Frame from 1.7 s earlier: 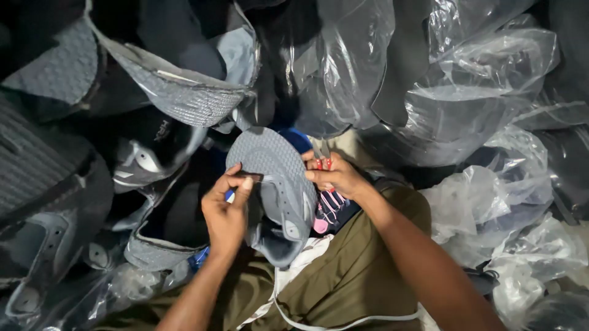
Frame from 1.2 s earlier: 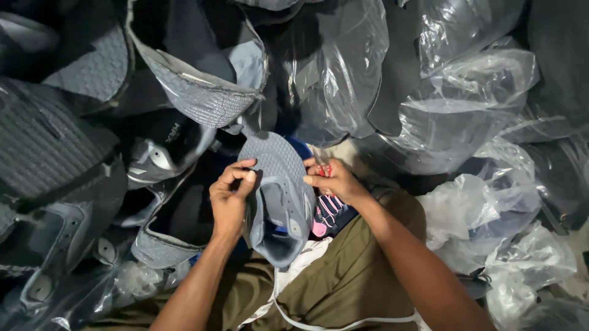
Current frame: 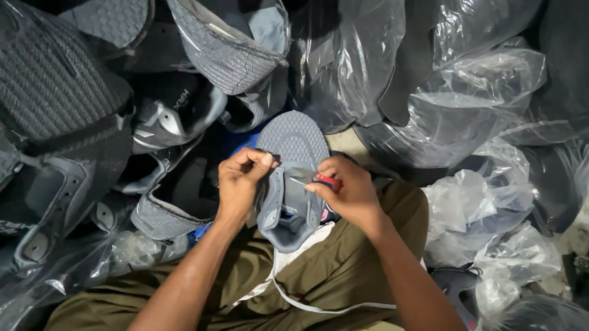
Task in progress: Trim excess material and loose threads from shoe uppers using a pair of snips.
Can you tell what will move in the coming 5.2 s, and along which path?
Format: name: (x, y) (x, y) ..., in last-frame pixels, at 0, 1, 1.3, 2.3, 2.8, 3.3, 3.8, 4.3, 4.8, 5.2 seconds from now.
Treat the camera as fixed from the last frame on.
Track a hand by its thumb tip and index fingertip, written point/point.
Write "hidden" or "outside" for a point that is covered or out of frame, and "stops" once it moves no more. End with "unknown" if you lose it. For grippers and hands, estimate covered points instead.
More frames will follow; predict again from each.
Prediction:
gray knit shoe upper: (291, 178) (305, 176) (345, 183) (296, 193) (291, 194) (293, 194) (289, 202) (288, 202) (284, 208) (289, 205)
red-handled thread snips: (318, 182) (353, 152) (391, 142) (338, 163) (301, 181) (313, 188) (311, 189) (306, 196) (309, 174) (324, 169)
left hand: (269, 157)/(271, 163) (245, 149)/(249, 154) (249, 169)/(240, 146) (273, 169)/(270, 173) (270, 168)/(269, 172) (265, 167)/(263, 175) (261, 166)/(265, 177) (250, 164)/(259, 175) (255, 165)/(263, 176) (263, 179)/(270, 169)
right hand: (309, 184)/(324, 169) (342, 163)/(346, 166) (384, 152)/(384, 152) (341, 177)/(339, 166) (291, 193)/(306, 177) (303, 195)/(315, 183) (300, 200)/(314, 183) (295, 206)/(310, 191) (300, 189)/(309, 162) (315, 180)/(318, 174)

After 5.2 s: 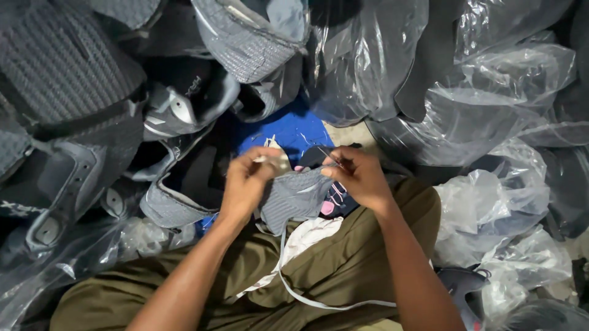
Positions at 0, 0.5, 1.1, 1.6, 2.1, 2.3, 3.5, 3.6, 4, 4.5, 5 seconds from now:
red-handled thread snips: (335, 162) (331, 157) (343, 158) (312, 180) (328, 162) (337, 164) (344, 166) stops
left hand: (272, 168)/(279, 157) (298, 179)/(297, 177) (281, 159)/(277, 164) (283, 160)/(281, 164) (283, 160)/(281, 163) (282, 159)/(279, 165) (292, 168)/(295, 175) (288, 164)/(289, 171) (292, 171)/(295, 178) (293, 167)/(293, 175) (283, 161)/(282, 166)
right hand: (325, 172)/(328, 166) (320, 170)/(327, 163) (324, 168)/(334, 152) (301, 185)/(320, 182) (316, 171)/(330, 175) (322, 176)/(342, 158) (328, 178)/(341, 163) (329, 179)/(341, 163) (331, 179)/(342, 165) (331, 174)/(340, 162) (331, 174)/(348, 156)

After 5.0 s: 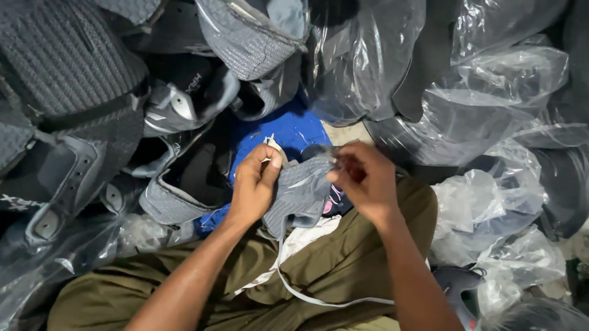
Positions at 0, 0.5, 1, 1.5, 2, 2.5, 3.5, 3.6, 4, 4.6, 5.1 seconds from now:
gray knit shoe upper: (298, 195) (301, 199) (299, 201) (300, 202) (305, 184) (325, 160) (313, 161) (310, 159) (310, 153) (310, 154) (303, 154)
red-handled thread snips: (339, 163) (324, 179) (324, 179) (315, 177) (398, 152) (387, 143) (364, 140) (361, 140) (358, 142) (361, 141) (356, 145)
left hand: (278, 158)/(277, 164) (288, 165)/(286, 168) (285, 164)/(283, 169) (285, 162)/(284, 168) (248, 142)/(253, 151) (244, 148)/(248, 152) (279, 152)/(289, 160) (276, 150)/(283, 158) (288, 150)/(299, 150) (297, 157)/(293, 143) (266, 137)/(279, 138)
right hand: (327, 172)/(344, 154) (309, 185)/(332, 181) (308, 180)/(328, 180) (300, 182)/(323, 176) (377, 156)/(389, 138) (370, 156)/(371, 151) (347, 146)/(350, 142) (347, 148)/(348, 145) (343, 158)/(344, 146) (345, 149)/(347, 145) (349, 152)/(351, 155)

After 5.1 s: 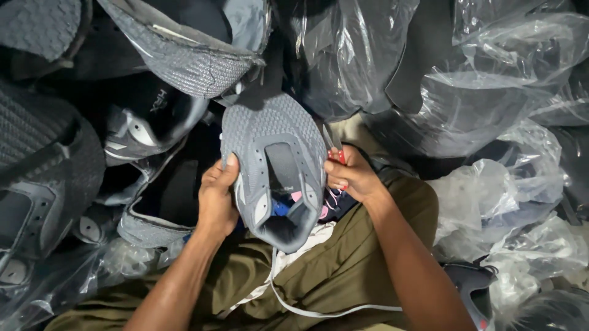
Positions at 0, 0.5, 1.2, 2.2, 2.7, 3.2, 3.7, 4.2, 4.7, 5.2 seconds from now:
gray knit shoe upper: (276, 170) (279, 164) (287, 171) (301, 147) (296, 150) (296, 151) (296, 148) (282, 160) (286, 158) (288, 156)
red-handled thread snips: (334, 153) (334, 154) (338, 150) (349, 141) (345, 143) (345, 144) (343, 146) (332, 152) (298, 183) (280, 172)
left hand: (232, 157)/(249, 156) (227, 159)/(252, 166) (244, 162)/(265, 165) (286, 193)/(278, 178) (289, 190)/(289, 181) (270, 177)/(281, 181) (279, 182)/(280, 175) (247, 161)/(249, 167) (243, 160)/(244, 163) (251, 162)/(249, 164)
right hand: (327, 162)/(330, 164) (323, 169)/(329, 169) (325, 157)/(330, 152) (336, 156)/(343, 156) (334, 158)/(341, 160) (331, 159)/(340, 161) (330, 160)/(344, 164) (312, 159)/(315, 156) (289, 192)/(295, 172) (271, 178)/(284, 167)

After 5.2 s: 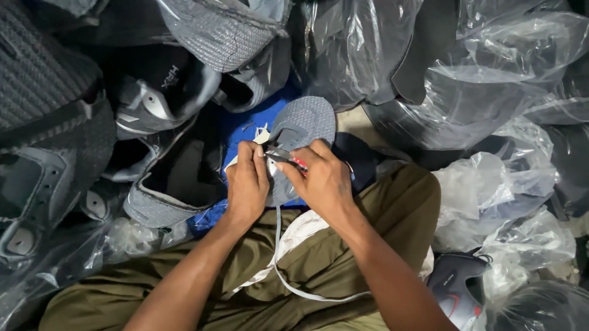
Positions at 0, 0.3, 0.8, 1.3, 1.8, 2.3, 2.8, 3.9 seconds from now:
gray knit shoe upper: (296, 145) (298, 147) (317, 141) (325, 134) (300, 135) (290, 131) (294, 140) (283, 151)
red-handled thread snips: (289, 160) (298, 156) (363, 158) (384, 150) (391, 150) (380, 158) (372, 158) (315, 166)
left hand: (260, 149)/(257, 151) (257, 147)/(257, 150) (261, 152)/(267, 161) (301, 185)/(299, 160) (292, 180)/(287, 142) (280, 172)/(274, 147) (282, 173)/(276, 150) (279, 173)/(277, 168)
right hand: (280, 165)/(293, 155) (288, 157)/(299, 152) (338, 176)/(346, 153) (350, 167)/(359, 146) (366, 147)/(364, 149) (352, 157)/(347, 161) (344, 161)/(343, 167) (294, 167)/(300, 165)

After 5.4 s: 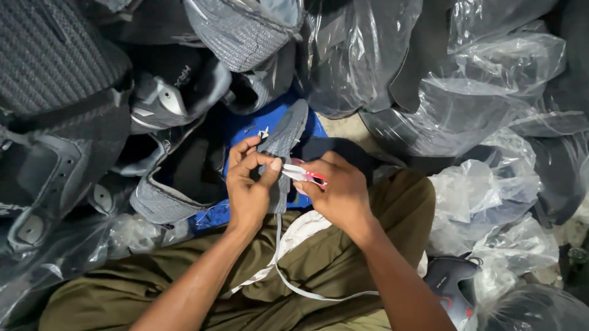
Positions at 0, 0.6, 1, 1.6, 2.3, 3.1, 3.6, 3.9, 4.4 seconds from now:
gray knit shoe upper: (283, 152) (290, 155) (300, 158) (308, 158) (350, 147) (368, 157) (376, 149) (381, 153) (370, 162)
red-handled thread snips: (306, 175) (334, 169) (330, 164) (339, 160) (410, 165) (422, 180) (428, 184) (439, 180) (427, 206)
left hand: (280, 163)/(275, 163) (263, 161)/(263, 163) (268, 165)/(268, 169) (281, 171)/(279, 174) (336, 219)/(347, 167) (386, 212)/(375, 155) (312, 169)/(311, 174) (276, 182)/(263, 156) (326, 198)/(332, 202)
right hand: (298, 184)/(304, 170) (331, 173)/(334, 168) (318, 164)/(325, 161) (316, 170)/(323, 168) (414, 144)/(405, 148) (396, 188)/(419, 141) (395, 184)/(409, 178) (407, 184)/(414, 167) (390, 209)/(406, 194)

